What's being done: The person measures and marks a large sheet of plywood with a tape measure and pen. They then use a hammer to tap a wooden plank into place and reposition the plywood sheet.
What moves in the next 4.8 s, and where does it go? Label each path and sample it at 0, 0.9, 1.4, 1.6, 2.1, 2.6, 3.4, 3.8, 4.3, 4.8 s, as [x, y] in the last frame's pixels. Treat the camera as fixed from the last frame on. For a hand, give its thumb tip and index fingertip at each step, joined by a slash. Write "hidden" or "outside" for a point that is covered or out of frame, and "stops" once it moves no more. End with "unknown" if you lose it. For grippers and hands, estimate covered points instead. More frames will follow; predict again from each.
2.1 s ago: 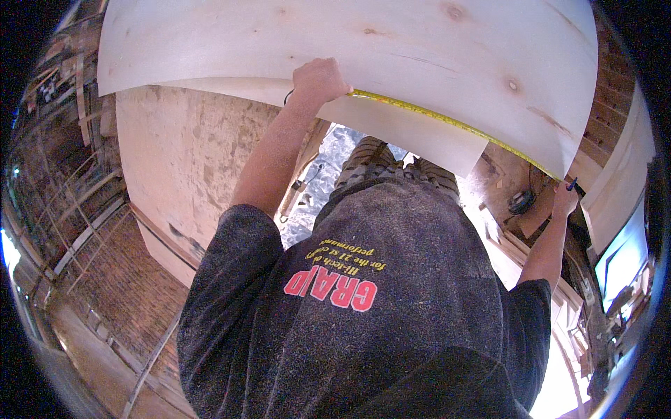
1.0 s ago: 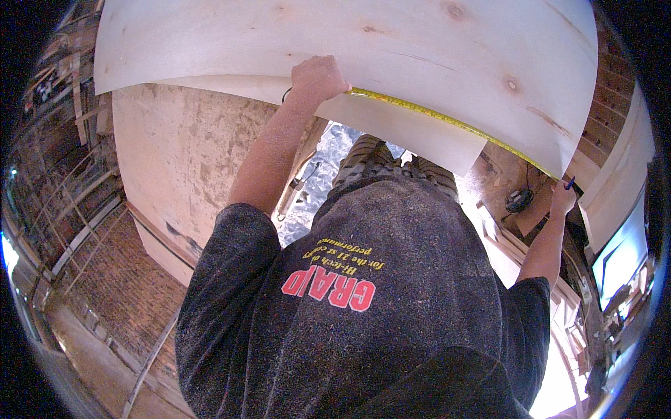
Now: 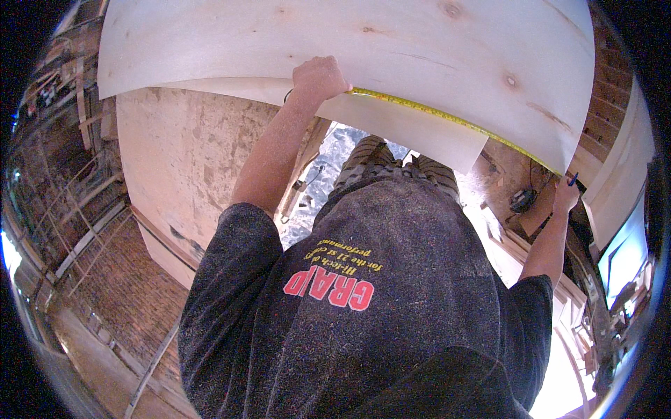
yellow tape measure: [349, 90] [345, 112] [385, 231] [354, 259] [292, 297] [233, 252] [221, 250] stops
blue pen: [572, 179] [577, 171] [448, 108] [339, 214] hidden hidden [261, 268] [259, 265] [268, 265] [245, 277]
left hand: [348, 88]/[329, 74] [366, 119]/[340, 113] [391, 217]/[388, 216] [345, 241]/[360, 235] [285, 293]/[284, 281] [270, 301]/[273, 299] [231, 278]/[224, 277] [237, 285]/[236, 285] stops
right hand: [565, 177]/[562, 183] [572, 169]/[574, 173] [447, 119]/[439, 112] [339, 226]/[330, 225] [304, 300]/[283, 292] [240, 251]/[227, 245] [260, 277]/[259, 271] [258, 276]/[259, 270] [266, 276]/[268, 270] [238, 292]/[240, 281]

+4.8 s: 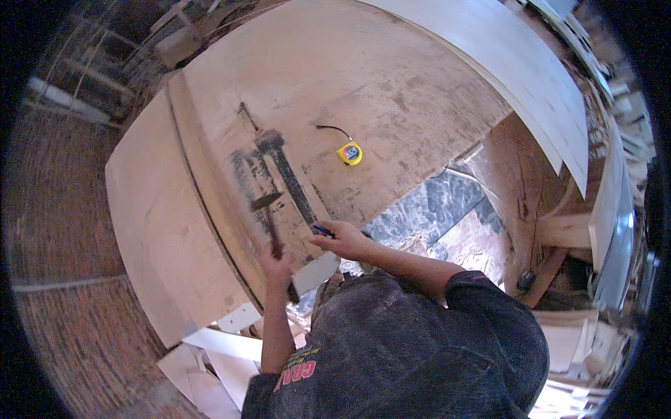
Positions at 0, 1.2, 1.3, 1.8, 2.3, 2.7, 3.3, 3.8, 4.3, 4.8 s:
blue pen: [324, 230] hidden hidden [354, 255] [349, 256] [326, 279] [272, 276] [322, 155] stops
hammer with wooden handle: [273, 230] [378, 115] [383, 112] [386, 125] [386, 125] [386, 125] [386, 125] [386, 125] [395, 99] [235, 277]
T-shaped wooden plank fence: [215, 199] [215, 199] [215, 199] [233, 221] [229, 217] [212, 231] [187, 234] [197, 239] [204, 249] [202, 252]
left hand: [290, 249]/[283, 244] [245, 320]/[239, 323] [245, 325]/[241, 329] [241, 311]/[245, 315] [244, 312]/[245, 313] [250, 321]/[257, 325] [206, 354]/[212, 334] [237, 345]/[248, 333] [248, 319]/[254, 318] [250, 310]/[259, 309]
right hand: [313, 240]/[318, 229] [385, 126]/[392, 113] [391, 121]/[395, 105] [345, 252]/[355, 257] [339, 251]/[351, 255] [315, 280]/[325, 275] [280, 284]/[272, 272] [351, 144]/[350, 134] [403, 115]/[410, 105] [273, 247]/[261, 241]

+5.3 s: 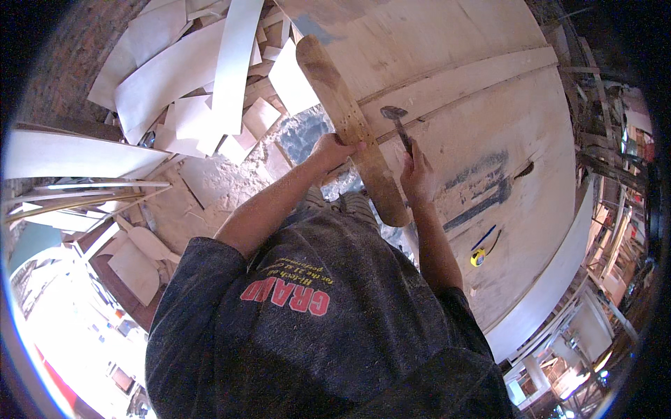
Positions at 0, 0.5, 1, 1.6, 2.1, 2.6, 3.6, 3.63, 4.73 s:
hammer with wooden handle: [402, 132] [453, 117] [469, 111] [464, 132] [468, 76] [443, 72] [506, 65] [502, 63] [347, 87]
T-shaped wooden plank fence: [440, 89] [437, 87] [432, 86] [418, 74] [343, 81] [348, 77] [350, 75] [351, 75] [340, 66]
left hand: [363, 146]/[352, 146] [359, 145]/[350, 144] [352, 145]/[339, 143] [306, 117]/[304, 113] [193, 157]/[196, 154] [190, 157]/[194, 156] [185, 163]/[189, 163] [185, 162]/[190, 162] [203, 131]/[208, 131]
right hand: [406, 154]/[412, 137] [443, 135]/[452, 125] [450, 129]/[461, 117] [446, 153]/[452, 146] [452, 101]/[463, 90] [430, 107]/[441, 90] [488, 81]/[500, 73] [487, 82]/[499, 74] [353, 127]/[355, 108]

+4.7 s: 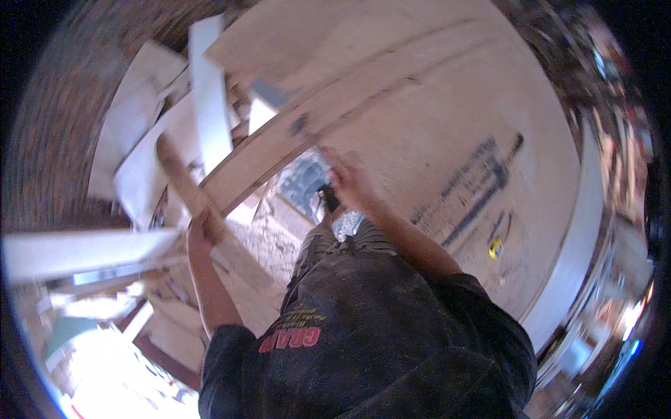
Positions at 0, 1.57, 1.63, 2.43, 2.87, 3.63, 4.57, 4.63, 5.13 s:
blue pen: hidden [495, 206] [499, 205] [443, 261] [386, 257] [392, 254] [363, 203] [364, 202] [402, 232]
hammer with wooden handle: [312, 139] [501, 282] stops
T-shaped wooden plank fence: [309, 110] [588, 240] [594, 250] [491, 137] [455, 139] [445, 131] [427, 84] [434, 83] [560, 204]
left hand: [203, 208]/[208, 206] [285, 204]/[244, 181] [305, 206]/[256, 178] [375, 190]/[401, 184] [325, 211]/[344, 201] [277, 129]/[273, 131] [245, 104]/[246, 110] [243, 102]/[244, 109] [269, 111]/[257, 103]
right hand: [335, 170]/[331, 151] [492, 216]/[494, 213] [497, 215]/[498, 213] [443, 253]/[436, 256] [389, 248]/[378, 249] [393, 247]/[380, 250] [360, 196]/[351, 203] [359, 195]/[350, 203] [395, 237]/[399, 234]

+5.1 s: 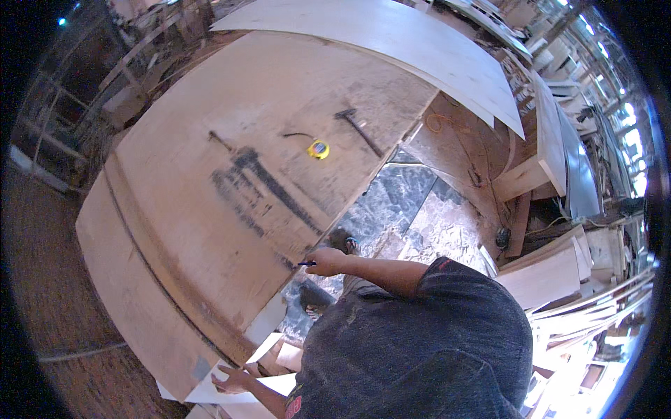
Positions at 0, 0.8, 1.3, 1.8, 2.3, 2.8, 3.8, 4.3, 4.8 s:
blue pen: [307, 263] [376, 183] [376, 214] [357, 208] [369, 211] [368, 209] [368, 136] [368, 136] [351, 137]
left hand: [218, 365]/[213, 372] [298, 307]/[326, 307] [172, 386]/[186, 393] outside outside [349, 341]/[380, 337] [310, 289]/[307, 294] [342, 325]/[340, 329] [335, 301]/[334, 307]
right hand: [310, 272]/[310, 264] [373, 194]/[375, 192] [375, 223]/[377, 220] [359, 219]/[361, 216] [369, 221]/[371, 218] [369, 218]/[371, 215] [363, 147]/[368, 139] [367, 148]/[369, 139] [359, 141]/[352, 134]

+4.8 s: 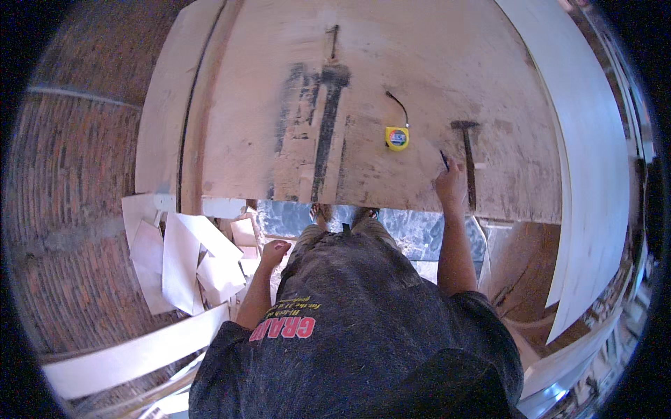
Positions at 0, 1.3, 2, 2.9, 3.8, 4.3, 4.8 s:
yellow tape measure: [396, 137] [255, 169] [314, 155] [446, 92] [406, 65] [405, 65] [400, 66]
left hand: [289, 244]/[287, 246] [233, 181]/[239, 183] [272, 164]/[272, 166] [216, 220]/[211, 235] [223, 205]/[229, 207] [222, 206]/[231, 206] [216, 207]/[226, 201]
right hand: [449, 170]/[452, 157] [264, 154]/[266, 156] [329, 162]/[324, 155] [442, 95]/[446, 97] [403, 69]/[410, 70] [404, 69]/[411, 71] [399, 69]/[405, 69]

